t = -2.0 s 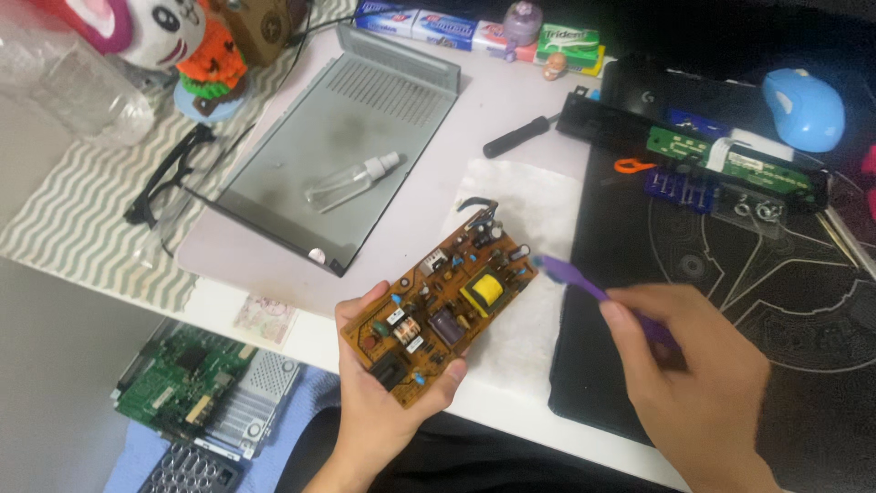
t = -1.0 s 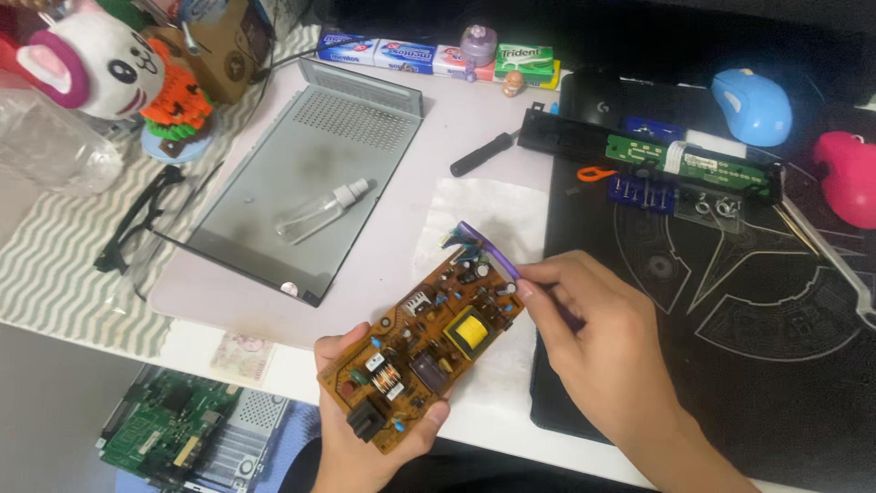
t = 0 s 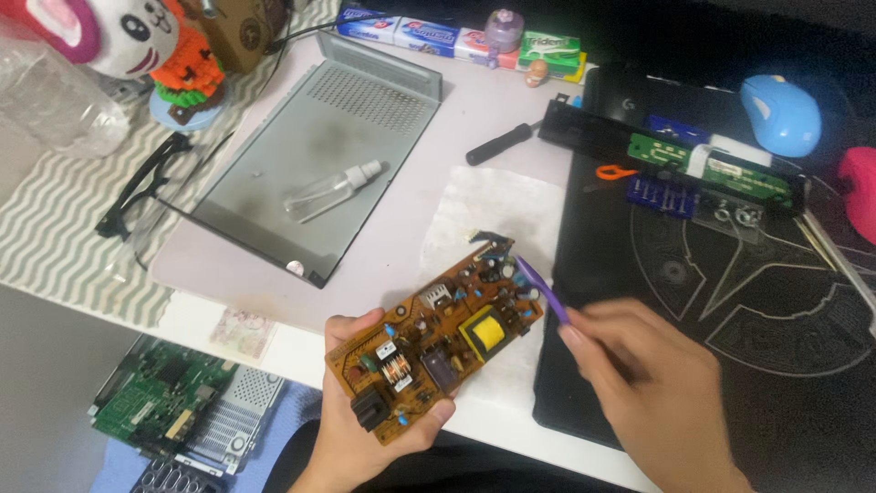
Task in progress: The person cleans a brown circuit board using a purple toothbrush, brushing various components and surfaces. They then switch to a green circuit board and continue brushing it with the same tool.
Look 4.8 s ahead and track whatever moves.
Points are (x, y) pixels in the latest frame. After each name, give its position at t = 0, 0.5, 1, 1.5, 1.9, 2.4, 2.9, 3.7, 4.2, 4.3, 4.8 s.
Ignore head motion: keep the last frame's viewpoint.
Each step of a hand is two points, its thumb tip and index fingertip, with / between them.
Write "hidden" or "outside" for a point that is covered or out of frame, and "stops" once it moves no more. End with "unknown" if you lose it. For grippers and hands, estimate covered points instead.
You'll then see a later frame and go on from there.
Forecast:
brown circuit board: (435, 341) (390, 319) (428, 323) (436, 330) (432, 266) (438, 265) (414, 252) (448, 271) (450, 276) (447, 273) (461, 293)
purple toothbrush: (564, 320) (609, 302) (594, 302) (605, 322) (539, 429) (579, 333) (542, 368) (564, 298) (567, 306) (571, 304) (583, 317)
left hand: (443, 408)/(380, 324) (359, 373)/(340, 262) (359, 345)/(404, 237) (351, 325)/(436, 240) (372, 241)/(471, 215) (362, 237)/(472, 210) (335, 232)/(455, 219) (378, 225)/(487, 242) (383, 224)/(485, 243) (383, 222)/(485, 242) (403, 228)/(484, 264)
right hand: (567, 333)/(559, 329) (615, 326)/(603, 316) (566, 313)/(548, 320) (574, 318)/(545, 308) (484, 401)/(514, 353) (581, 344)/(554, 315) (539, 372)/(521, 383) (581, 301)/(556, 285) (579, 311)/(562, 292) (568, 312)/(569, 299) (595, 313)/(551, 311)

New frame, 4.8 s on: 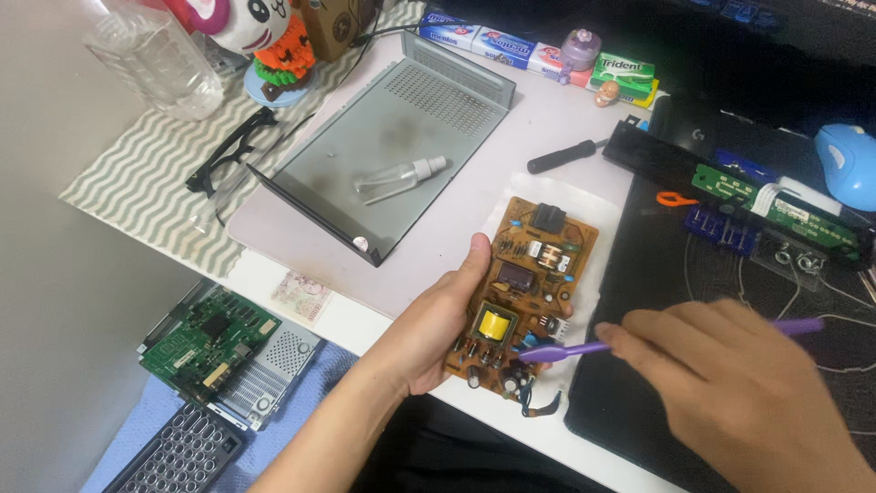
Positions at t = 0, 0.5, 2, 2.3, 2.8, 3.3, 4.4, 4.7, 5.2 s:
brown circuit board: (521, 299) (489, 261) (508, 281) (502, 289) (509, 300) (512, 301) (513, 307) (506, 305) (502, 319)
purple toothbrush: (643, 341) (588, 327) (633, 296) (626, 301) (660, 310) (681, 299) (671, 301) (664, 297) (688, 267)
left hand: (478, 229)/(546, 276) (423, 236)/(526, 232) (445, 225)/(546, 254) (450, 231)/(534, 264) (455, 240)/(550, 273) (459, 244)/(549, 277) (465, 249)/(548, 279) (460, 246)/(550, 284) (465, 254)/(555, 309)
right hand: (656, 338)/(611, 331) (597, 345)/(583, 316) (636, 305)/(631, 298) (626, 313)/(620, 300) (661, 307)/(657, 296) (685, 299)/(683, 290) (662, 295)/(664, 297) (661, 288)/(661, 294) (686, 268)/(689, 257)

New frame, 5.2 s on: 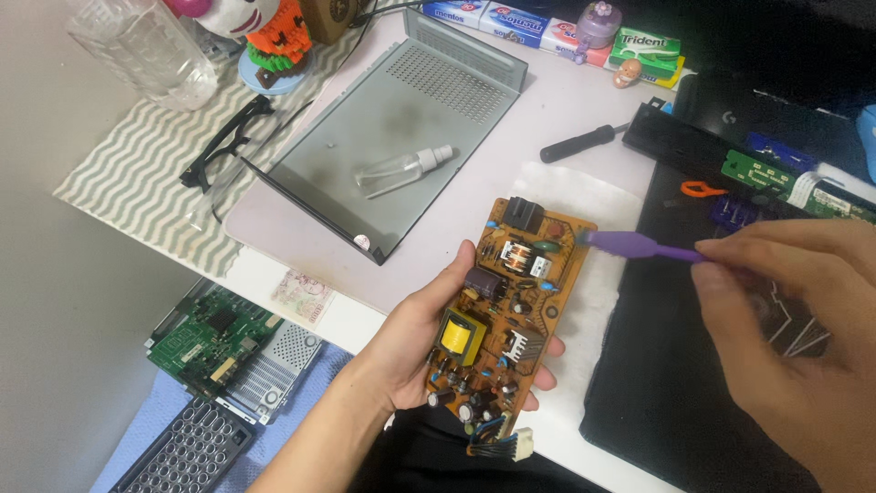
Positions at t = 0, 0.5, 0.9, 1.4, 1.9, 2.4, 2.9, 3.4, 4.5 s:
brown circuit board: (505, 312) (513, 310) (519, 317) (525, 316) (527, 321) (526, 329) (539, 329) (545, 335) (516, 300)
purple toothbrush: (709, 259) (710, 370) (646, 371) (629, 357) (616, 365) (640, 376) (640, 378) (642, 377) (614, 306)
left hand: (466, 244)/(562, 302) (465, 242)/(565, 300) (479, 247)/(544, 299) (483, 252)/(549, 316) (484, 248)/(555, 293) (483, 250)/(552, 286) (491, 260)/(559, 335) (496, 269)/(558, 357) (453, 265)/(558, 283)
right hand: (706, 259)/(710, 247) (653, 311)/(654, 304) (590, 303)/(590, 294) (587, 307)/(589, 295) (592, 315)/(592, 298) (609, 311)/(600, 302) (595, 331)/(598, 333) (594, 334)/(637, 373) (574, 292)/(596, 300)

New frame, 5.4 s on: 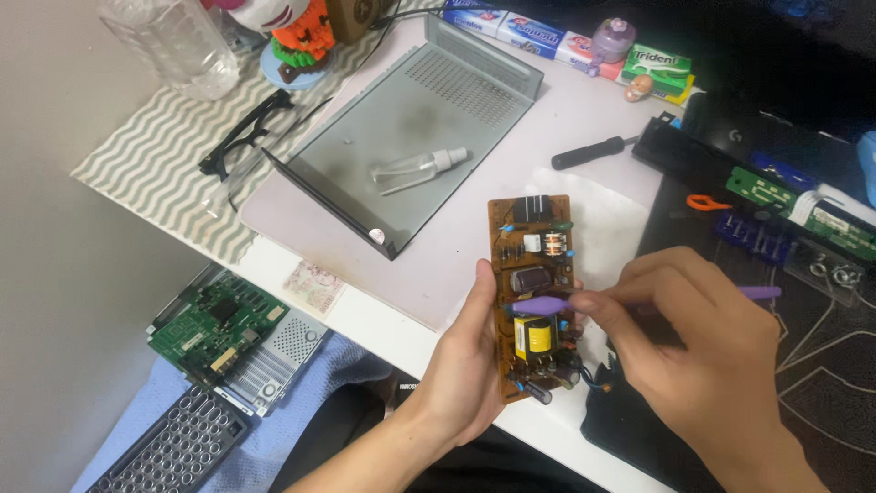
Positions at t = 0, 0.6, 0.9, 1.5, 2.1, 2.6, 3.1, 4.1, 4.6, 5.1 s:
brown circuit board: (534, 296) (531, 287) (523, 279) (543, 295) (543, 300) (562, 334) (546, 351) (530, 381) (514, 400) (513, 385)
purple toothbrush: (630, 301) (637, 289) (637, 288) (650, 273) (640, 280) (738, 275) (686, 273) (726, 272) (676, 281) (691, 288)
left hand: (480, 261)/(577, 282) (469, 254)/(564, 263) (474, 250)/(565, 265) (491, 259)/(581, 277) (490, 272)/(580, 282) (514, 273)/(610, 336) (509, 282)/(595, 349) (540, 314)/(576, 389) (537, 327)/(570, 414) (531, 321)/(558, 416)
right hand: (580, 285)/(606, 309) (585, 273)/(619, 288) (578, 277)/(611, 284) (587, 262)/(623, 269) (587, 266)/(615, 279) (680, 251)/(710, 265) (630, 257)/(659, 274) (658, 272)/(702, 273) (619, 288)/(650, 286) (636, 295)/(673, 301)

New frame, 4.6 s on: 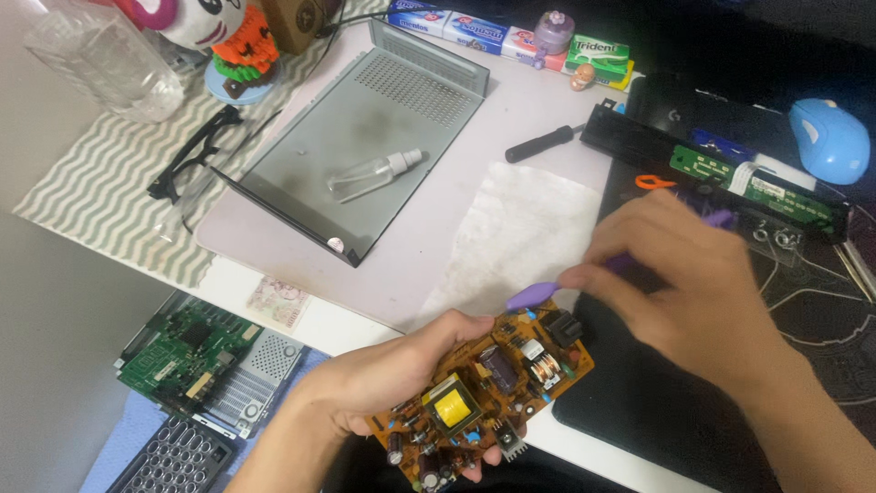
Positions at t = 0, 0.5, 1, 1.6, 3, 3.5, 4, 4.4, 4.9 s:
brown circuit board: (479, 393) (478, 379) (475, 394) (466, 385) (447, 349) (441, 344) (444, 345) (444, 341) (450, 340)
purple toothbrush: (616, 263) (632, 268) (621, 275) (606, 281) (635, 247) (627, 247) (632, 250) (618, 265) (615, 267)
left hand: (494, 320)/(534, 400) (489, 315)/(523, 404) (497, 333)/(517, 422) (485, 322)/(505, 413) (445, 282)/(509, 347) (438, 279)/(503, 342) (441, 281)/(497, 351) (441, 279)/(499, 353) (440, 275)/(499, 325)
right hand: (565, 274)/(593, 270) (584, 279)/(617, 281) (575, 311)/(590, 300) (570, 305)/(589, 296) (587, 261)/(605, 257) (578, 270)/(603, 266) (571, 292)/(598, 274) (558, 298)/(582, 283) (548, 300)/(572, 290)

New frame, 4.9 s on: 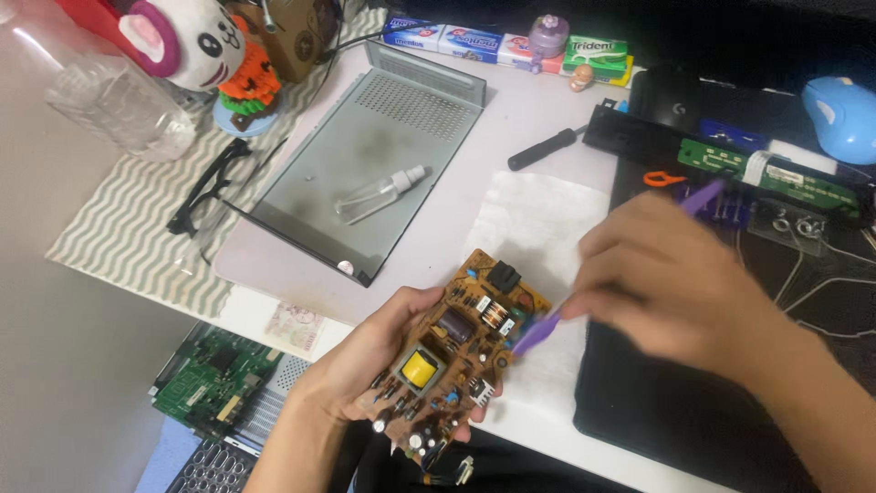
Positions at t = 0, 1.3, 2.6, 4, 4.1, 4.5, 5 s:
brown circuit board: (457, 353) (457, 349) (466, 303) (454, 296) (455, 298) (465, 304) (455, 300)
purple toothbrush: (616, 271) (589, 254) (595, 371) (565, 352) (567, 355) (548, 337) (570, 338)
left hand: (442, 289)/(506, 334) (434, 293)/(474, 318) (523, 350)/(425, 261) (512, 335)/(410, 307) (514, 334)/(410, 309) (514, 337)/(418, 308) (454, 319)/(427, 249)
right hand: (551, 309)/(575, 298) (535, 284)/(557, 274) (566, 365)/(557, 360) (551, 347)/(553, 342) (549, 343)/(550, 340) (536, 332)/(535, 325) (555, 327)/(553, 322)

